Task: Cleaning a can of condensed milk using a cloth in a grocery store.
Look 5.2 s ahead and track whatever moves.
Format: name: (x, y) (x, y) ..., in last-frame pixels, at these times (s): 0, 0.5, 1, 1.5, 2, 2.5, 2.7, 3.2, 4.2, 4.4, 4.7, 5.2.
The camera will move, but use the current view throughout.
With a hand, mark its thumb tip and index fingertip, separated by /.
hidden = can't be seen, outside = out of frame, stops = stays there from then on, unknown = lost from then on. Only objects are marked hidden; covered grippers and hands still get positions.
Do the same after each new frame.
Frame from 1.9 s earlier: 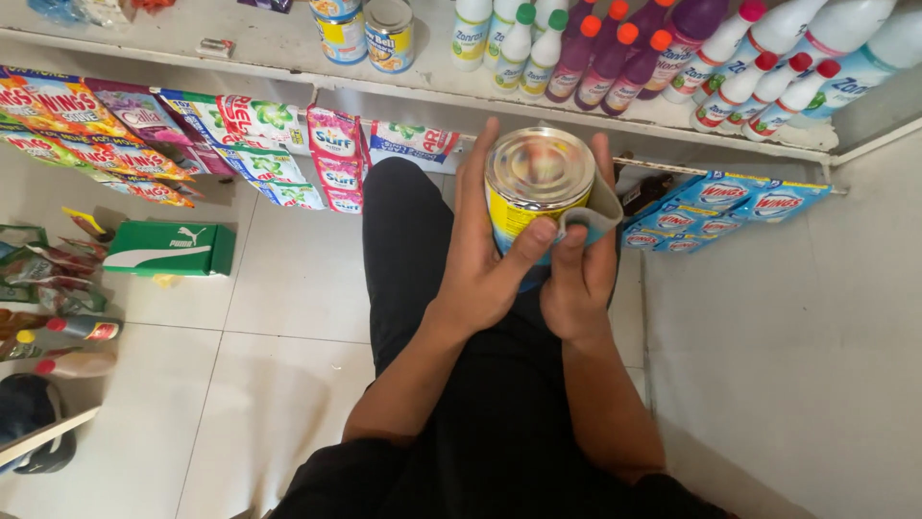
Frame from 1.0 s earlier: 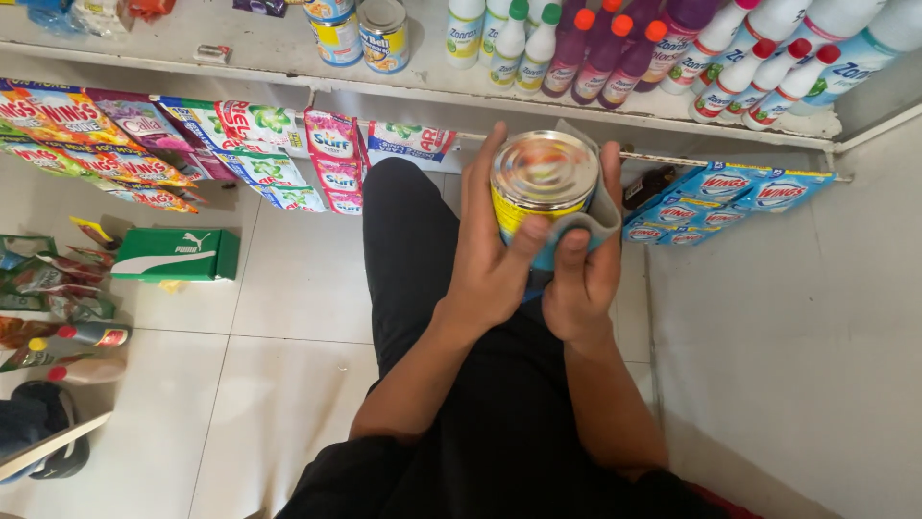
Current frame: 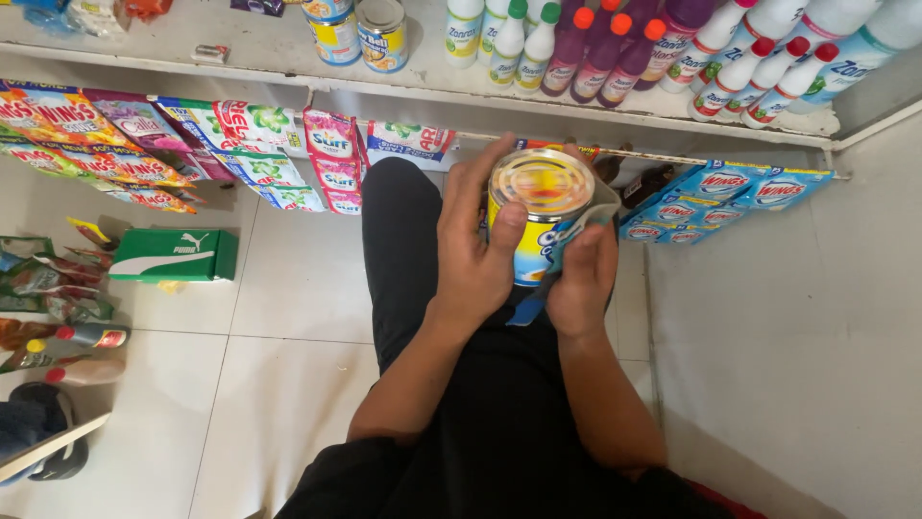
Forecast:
grey and blue patterned cloth: (591, 221) (602, 228) (594, 229) (590, 233) (591, 225) (590, 213) (589, 211) (609, 193) (571, 218) (570, 242) (572, 251) (587, 238)
left hand: (523, 205)/(505, 134) (530, 237)/(521, 151) (480, 218)/(510, 143) (481, 198)/(528, 154) (469, 187)/(523, 162) (496, 188)/(503, 157) (501, 186)/(502, 165) (559, 220)/(524, 146) (583, 244)/(537, 146) (570, 243)/(527, 150) (566, 250)/(512, 148) (535, 285)/(511, 139)
right hand: (586, 228)/(574, 177) (625, 243)/(573, 157) (593, 240)/(586, 151) (617, 239)/(575, 157) (587, 226)/(594, 151) (612, 206)/(573, 146) (615, 208)/(585, 144) (633, 193)/(612, 135) (574, 219)/(623, 132) (598, 220)/(637, 135) (598, 223)/(580, 158) (583, 248)/(597, 176)

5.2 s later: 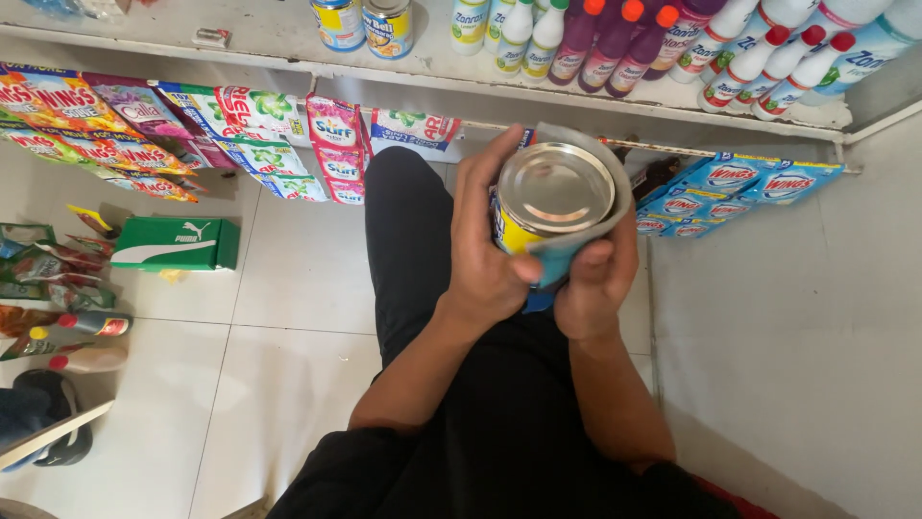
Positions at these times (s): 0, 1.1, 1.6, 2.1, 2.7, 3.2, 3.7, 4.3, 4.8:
yellow and blue condensed milk can: (553, 202) (558, 213) (568, 207) (573, 202) (586, 194) (573, 210) (517, 187) (537, 160) (531, 157)
grey and blue patterned cloth: (594, 234) (612, 227) (614, 225) (628, 201) (652, 194) (647, 200) (598, 211) (616, 196) (587, 202)
left hand: (540, 283)/(517, 130) (497, 220)/(530, 147) (501, 204)/(542, 158) (566, 208)/(557, 148) (557, 203)/(552, 130) (591, 246)/(562, 148) (477, 202)/(498, 145) (477, 167)/(490, 111) (499, 174)/(526, 155)
right hand: (590, 245)/(605, 170) (583, 262)/(616, 187) (579, 259)/(622, 180) (628, 231)/(624, 182) (647, 225)/(649, 158) (651, 225)/(637, 141) (598, 226)/(574, 209) (626, 221)/(594, 186) (536, 258)/(602, 153)

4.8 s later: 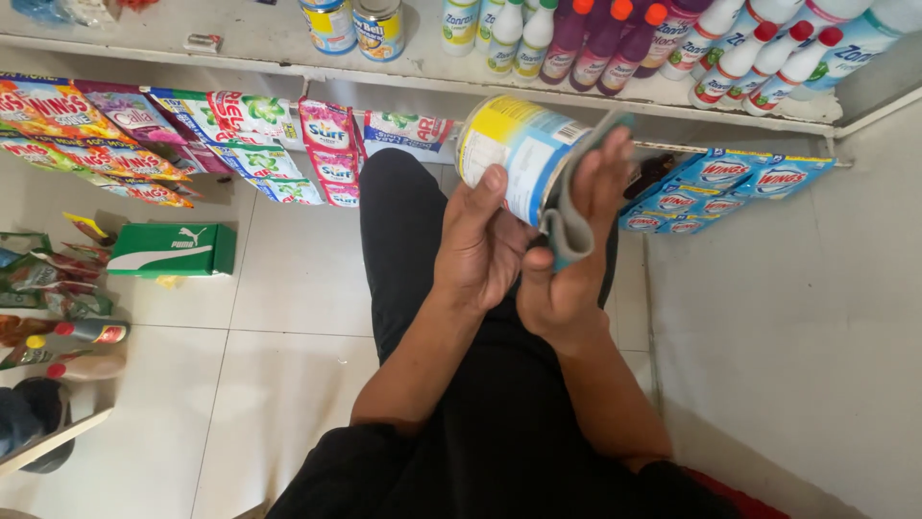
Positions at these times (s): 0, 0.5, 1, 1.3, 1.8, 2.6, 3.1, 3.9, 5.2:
yellow and blue condensed milk can: (521, 156) (514, 151) (511, 153) (488, 144) (484, 157) (536, 179) (533, 189) (526, 201) (522, 180)
grey and blue patterned cloth: (576, 199) (556, 194) (555, 195) (510, 222) (613, 199) (596, 220) (601, 207) (567, 214) (583, 212)
left hand: (491, 173)/(517, 154) (468, 152)/(523, 148) (473, 151)/(519, 148) (421, 137)/(483, 127) (484, 173)/(444, 116) (541, 227)/(493, 121) (574, 243)/(530, 135) (558, 240)/(537, 142) (481, 175)/(488, 115)
right hand: (527, 255)/(591, 150) (518, 253)/(557, 148) (527, 252)/(555, 153) (503, 294)/(493, 204) (704, 198)/(665, 149) (615, 251)/(599, 140) (613, 248)/(600, 148) (558, 242)/(554, 157) (577, 224)/(583, 147)

